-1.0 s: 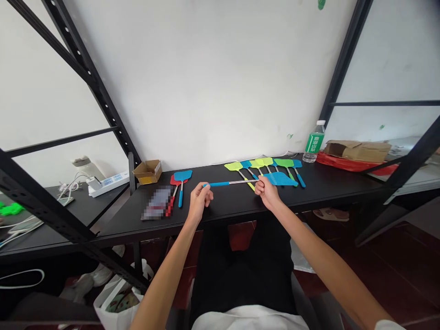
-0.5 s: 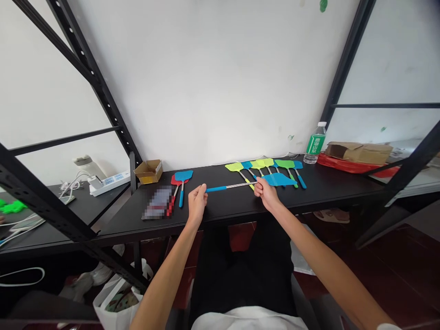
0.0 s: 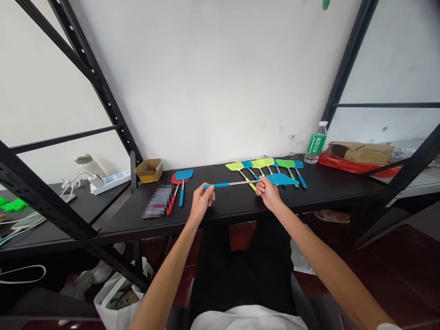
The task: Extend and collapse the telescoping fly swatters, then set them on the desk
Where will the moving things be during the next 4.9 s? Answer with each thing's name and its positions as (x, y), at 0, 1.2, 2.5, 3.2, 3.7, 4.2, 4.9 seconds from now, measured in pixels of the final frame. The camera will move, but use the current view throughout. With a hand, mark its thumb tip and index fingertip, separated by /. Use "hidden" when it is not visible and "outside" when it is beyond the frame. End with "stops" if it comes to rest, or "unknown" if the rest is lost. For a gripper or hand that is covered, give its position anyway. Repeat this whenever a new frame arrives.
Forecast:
left hand: (214, 186)/(212, 194) (210, 183)/(209, 197) (213, 185)/(210, 199) (221, 193)/(218, 202) (223, 194)/(228, 191) (217, 188)/(220, 202) (217, 185)/(224, 192)
right hand: (259, 174)/(266, 188) (257, 176)/(264, 189) (257, 174)/(265, 188) (257, 175)/(264, 190) (253, 177)/(261, 194) (252, 178)/(256, 192) (252, 178)/(256, 190)

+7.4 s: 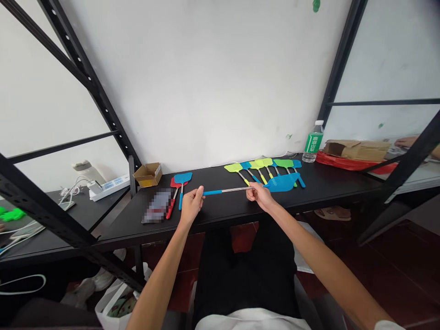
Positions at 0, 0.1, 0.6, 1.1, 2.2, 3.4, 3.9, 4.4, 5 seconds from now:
left hand: (203, 188)/(203, 200) (201, 187)/(201, 203) (206, 189)/(206, 189) (198, 186)/(195, 202) (203, 188)/(203, 192) (196, 186)/(195, 201) (204, 189)/(204, 191) (203, 188)/(202, 198) (200, 187)/(198, 196)
right hand: (248, 183)/(253, 197) (248, 183)/(256, 196) (251, 181)/(260, 193) (250, 181)/(258, 194) (251, 180)/(260, 191) (249, 181)/(258, 193) stops

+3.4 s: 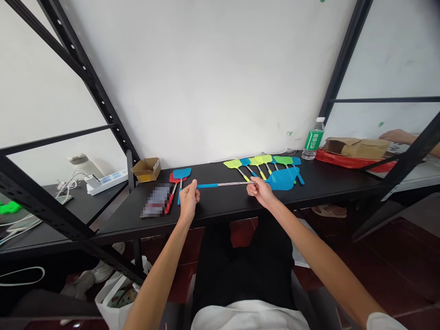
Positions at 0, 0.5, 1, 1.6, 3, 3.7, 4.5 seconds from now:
left hand: (196, 181)/(195, 196) (203, 184)/(204, 186) (202, 183)/(202, 193) (200, 182)/(197, 192) (204, 181)/(203, 195) (217, 190)/(219, 187) (208, 182)/(204, 199)
right hand: (249, 176)/(257, 189) (251, 176)/(258, 189) (252, 177)/(259, 188) (249, 177)/(257, 190) (250, 177)/(257, 189) (249, 176)/(254, 192) (245, 180)/(241, 193)

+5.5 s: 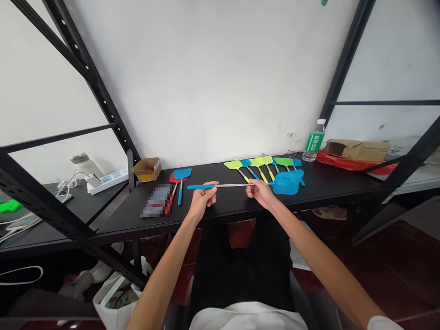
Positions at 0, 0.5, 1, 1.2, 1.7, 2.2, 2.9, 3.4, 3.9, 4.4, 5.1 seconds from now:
left hand: (217, 188)/(219, 184) (208, 182)/(208, 191) (212, 184)/(213, 185) (206, 183)/(209, 180) (209, 183)/(212, 179) (207, 181)/(207, 193) (211, 182)/(209, 197) (225, 194)/(221, 206) (222, 189)/(223, 202) (216, 183)/(218, 201) (212, 182)/(214, 200)
right hand: (249, 179)/(249, 191) (245, 181)/(243, 194) (248, 179)/(248, 191) (251, 177)/(252, 186) (252, 175)/(254, 185) (250, 177)/(252, 189) (248, 180)/(249, 192) (244, 182)/(244, 197) (244, 184)/(242, 197) (242, 186)/(237, 195) (242, 189)/(236, 191)

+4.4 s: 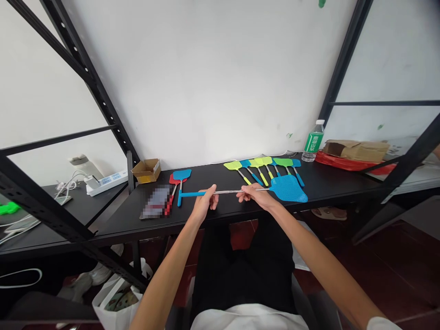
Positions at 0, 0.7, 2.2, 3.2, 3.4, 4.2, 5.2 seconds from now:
left hand: (216, 184)/(218, 202) (211, 183)/(214, 201) (219, 188)/(220, 200) (223, 192)/(227, 193) (220, 188)/(223, 197) (217, 185)/(218, 198) (222, 188)/(226, 197)

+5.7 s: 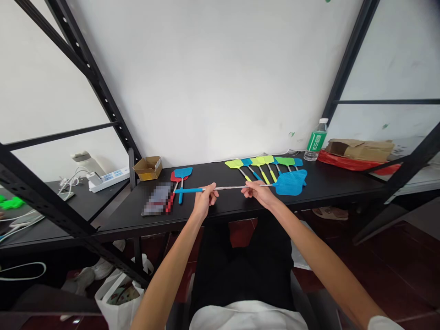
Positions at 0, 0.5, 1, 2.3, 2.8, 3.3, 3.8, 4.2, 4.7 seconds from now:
left hand: (215, 183)/(217, 196) (222, 189)/(224, 188) (218, 184)/(219, 192) (222, 187)/(222, 197) (216, 184)/(214, 199) (223, 191)/(223, 194) (219, 186)/(217, 200) (218, 185)/(218, 197) (222, 188)/(223, 194)

